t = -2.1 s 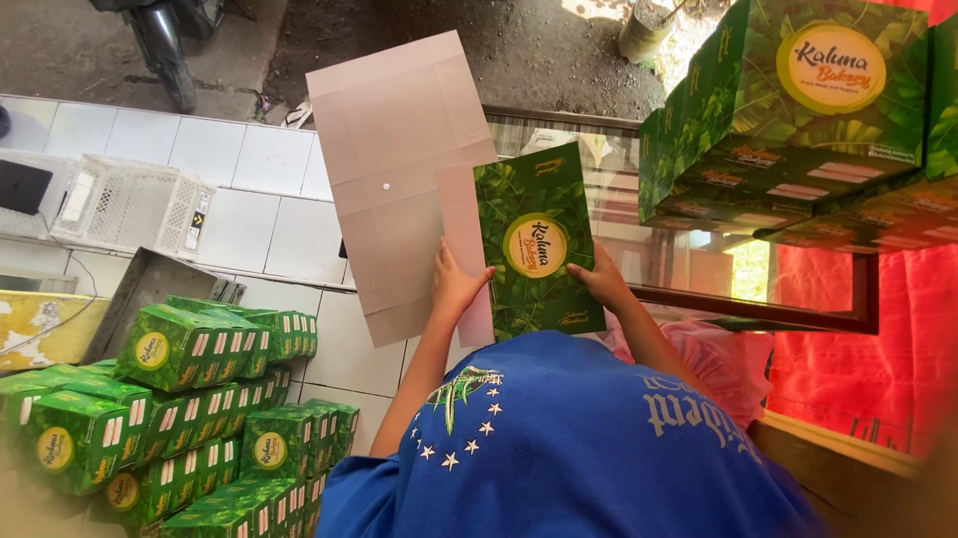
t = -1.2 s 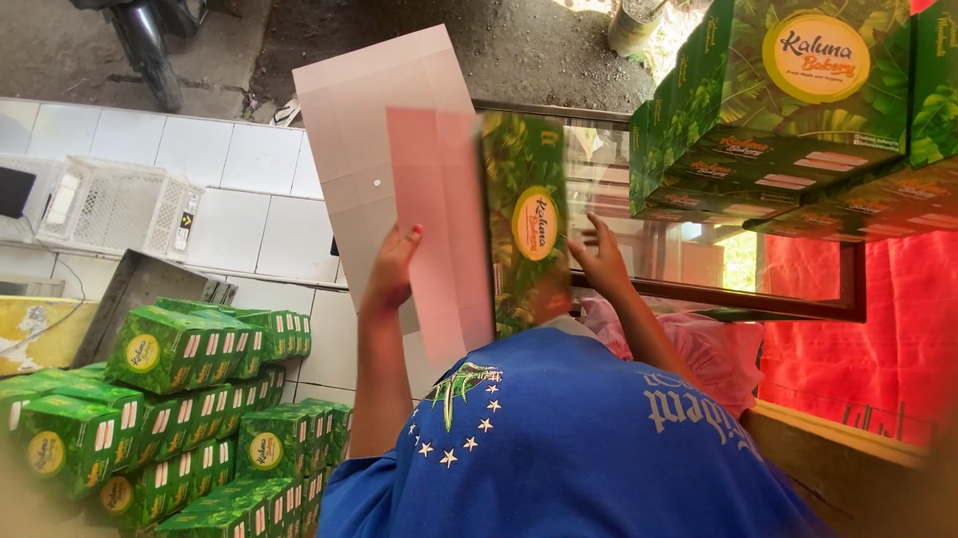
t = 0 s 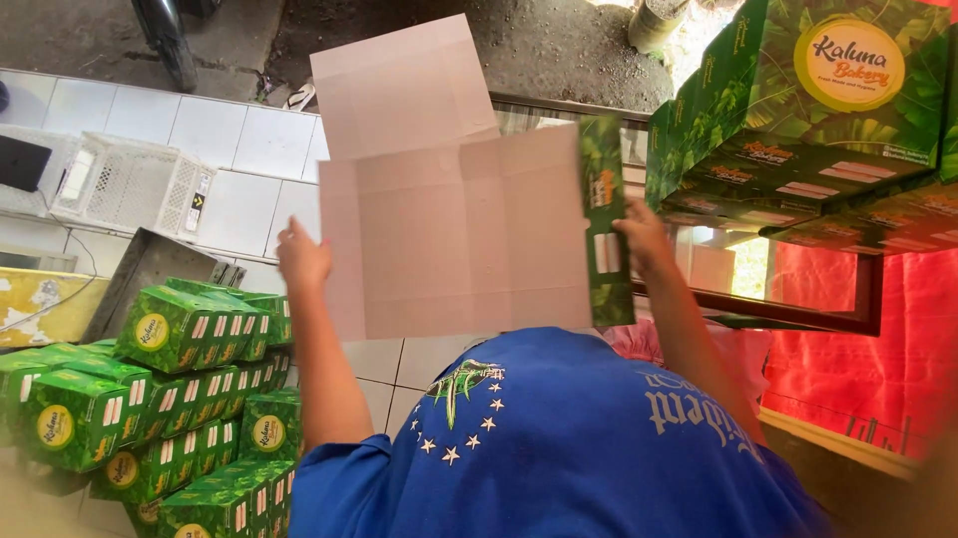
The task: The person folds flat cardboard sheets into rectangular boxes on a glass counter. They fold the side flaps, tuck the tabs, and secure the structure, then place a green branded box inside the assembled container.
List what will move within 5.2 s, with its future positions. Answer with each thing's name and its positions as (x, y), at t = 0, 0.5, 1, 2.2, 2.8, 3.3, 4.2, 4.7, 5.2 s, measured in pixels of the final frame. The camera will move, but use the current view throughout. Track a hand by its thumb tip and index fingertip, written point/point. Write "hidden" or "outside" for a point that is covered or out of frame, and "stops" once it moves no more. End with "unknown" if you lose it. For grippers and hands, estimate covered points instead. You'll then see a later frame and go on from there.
green printed cardboard box blank: (476, 232) (447, 252) (448, 260) (449, 260) (458, 260) (457, 261) (460, 267) (466, 277) (465, 275)
left hand: (330, 238)/(292, 215) (575, 171)/(568, 105) (582, 188)/(581, 188) (523, 237)/(508, 198) (480, 194)/(485, 145) (498, 241)/(482, 202) (421, 213)/(418, 182) (466, 261)/(452, 211) (416, 249)/(375, 210)
right hand: (616, 222)/(618, 198) (585, 241)/(589, 216) (584, 246)/(586, 224) (573, 223)/(582, 192) (576, 225)/(587, 193) (576, 223)/(587, 193) (587, 230)/(597, 200) stops

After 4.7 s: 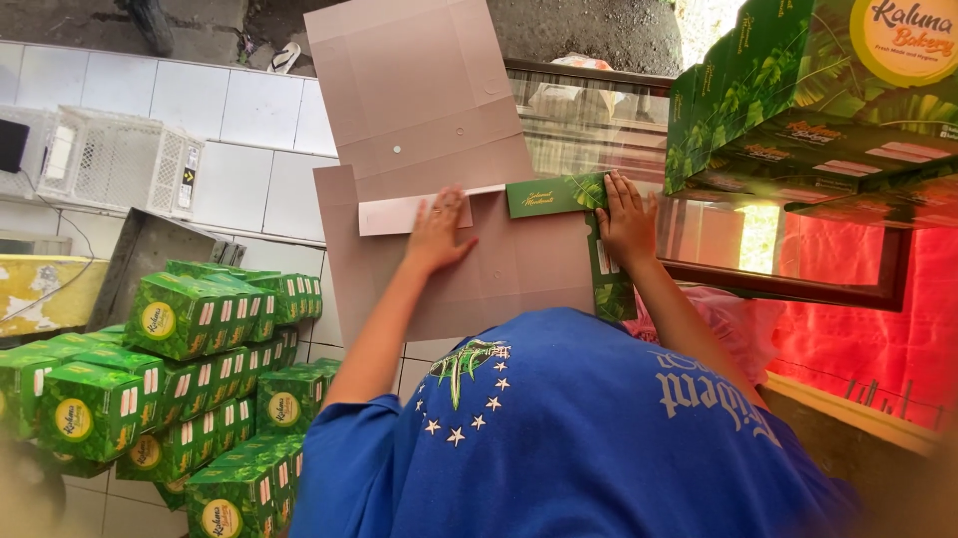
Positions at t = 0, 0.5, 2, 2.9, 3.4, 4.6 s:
green printed cardboard box blank: (473, 260) (473, 258) (482, 263) (490, 220) (490, 208) (486, 188)
left hand: (473, 243)/(458, 191) (421, 232)/(378, 190) (376, 235)/(348, 197) (357, 258)/(363, 251) (501, 233)/(487, 202) (492, 228)/(473, 194)
right hand: (599, 208)/(608, 175) (598, 209)/(608, 176) (598, 212)/(611, 178) (617, 200)/(630, 175) (541, 208)/(537, 180) (606, 93)/(604, 82)

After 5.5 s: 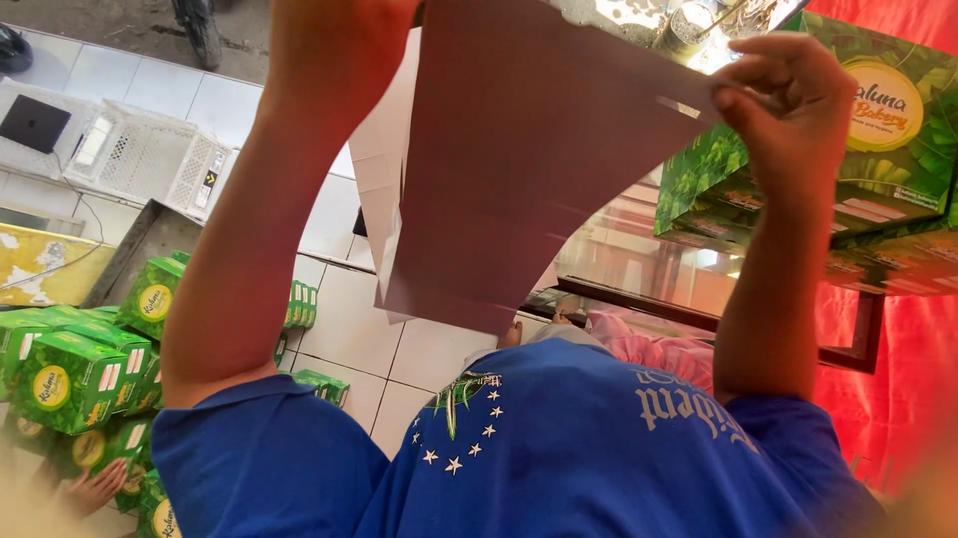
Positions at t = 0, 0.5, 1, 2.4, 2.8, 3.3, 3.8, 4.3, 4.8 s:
green printed cardboard box blank: (516, 157) (522, 168) (537, 147) (460, 215) (459, 212) (457, 214) (462, 223) stops
right hand: (706, 96)/(721, 61) (613, 105)/(604, 104) (647, 100)/(636, 95) (561, 259)/(551, 267) (560, 280)/(555, 257) (557, 255)/(564, 235) (536, 250)/(547, 220) (566, 255)/(587, 223) (584, 251)/(607, 222)

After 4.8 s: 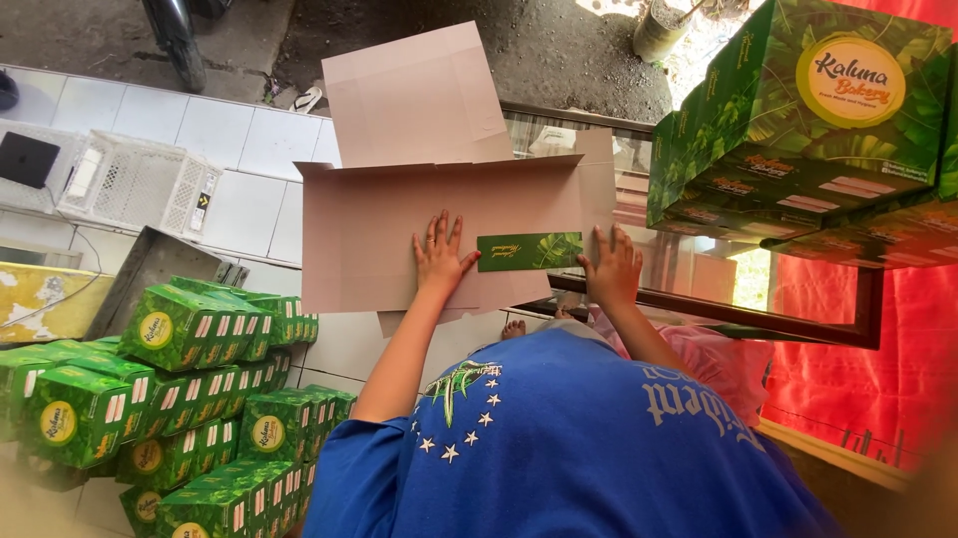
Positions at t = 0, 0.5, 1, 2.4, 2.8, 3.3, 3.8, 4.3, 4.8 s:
green printed cardboard box blank: (455, 232) (458, 230) (460, 228) (459, 230) (460, 232) (462, 229) (465, 225) (470, 208) (468, 206)
left hand: (480, 253)/(460, 216) (477, 252)/(456, 217) (479, 253)/(458, 217) (484, 312)/(467, 258) (477, 317)/(470, 264) (464, 297)/(468, 273) (468, 255)/(459, 238) (486, 254)/(464, 213) (442, 299)/(434, 248)
right hand: (578, 255)/(598, 225) (602, 282)/(599, 256) (612, 267)/(615, 245) (622, 244)/(650, 230) (622, 244)/(650, 231) stops

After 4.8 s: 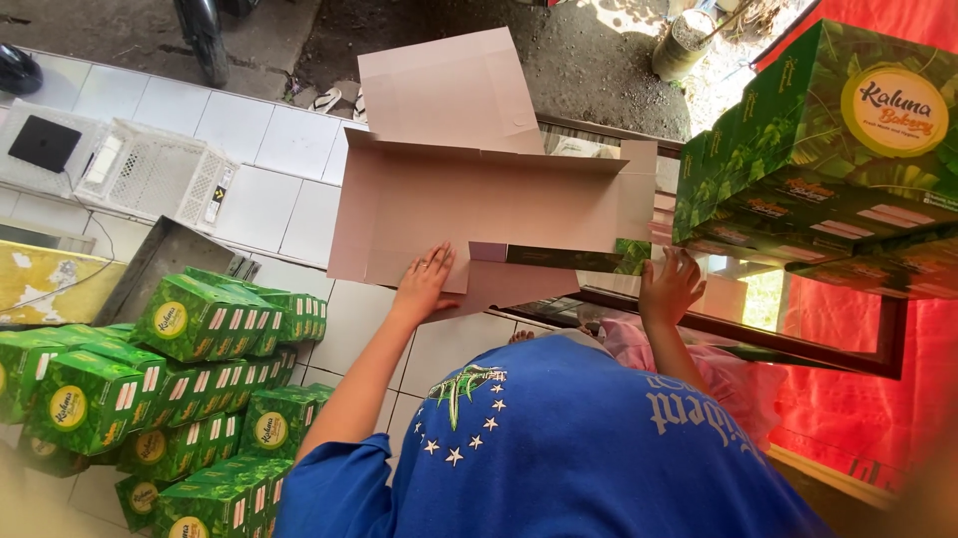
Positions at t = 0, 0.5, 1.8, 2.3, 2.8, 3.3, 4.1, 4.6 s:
green printed cardboard box blank: (488, 209) (492, 212) (497, 213) (486, 206) (488, 203) (398, 115) (550, 174) (533, 269)
left hand: (456, 301)/(451, 249) (440, 253)/(443, 252) (385, 223)/(358, 210) (327, 258)/(323, 257) (335, 244)/(335, 242) (213, 141)/(206, 117) (407, 160)/(412, 83) (415, 295)/(419, 150)
right hand: (645, 262)/(668, 248) (647, 262)/(668, 248) (645, 267)/(667, 253) (642, 266)/(664, 251) (642, 267)/(663, 252) (646, 264)/(662, 251) (665, 230)/(670, 165) (622, 289)/(603, 247)

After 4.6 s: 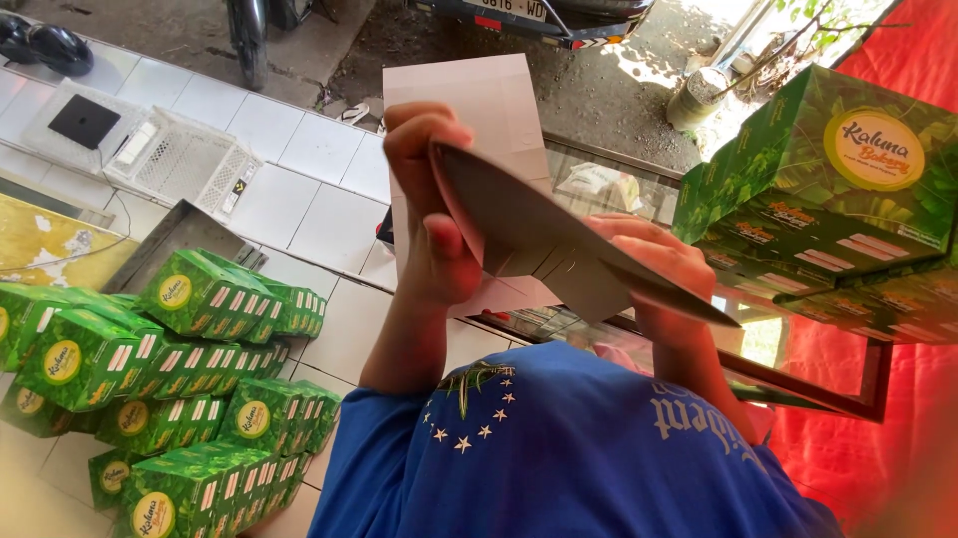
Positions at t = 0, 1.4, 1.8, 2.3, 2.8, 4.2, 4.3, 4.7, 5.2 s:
green printed cardboard box blank: (546, 239) (505, 217) (512, 217) (506, 219) (532, 192) (563, 199) (564, 199) (567, 203) (570, 204)
left hand: (443, 233)/(457, 117) (526, 295)/(538, 295) (545, 289)/(543, 267) (508, 261)/(483, 257) (513, 254)/(509, 214) (510, 284)/(500, 287) (513, 286)/(503, 291) (517, 288)/(514, 296) (520, 290)/(518, 294)
right hand: (625, 272)/(612, 235) (581, 350)/(585, 359) (622, 294)/(615, 292) (611, 304)/(604, 298) (589, 313)/(582, 304) (533, 321)/(527, 315) (533, 317)/(526, 310) (538, 312)/(530, 296) (544, 314)/(534, 293)

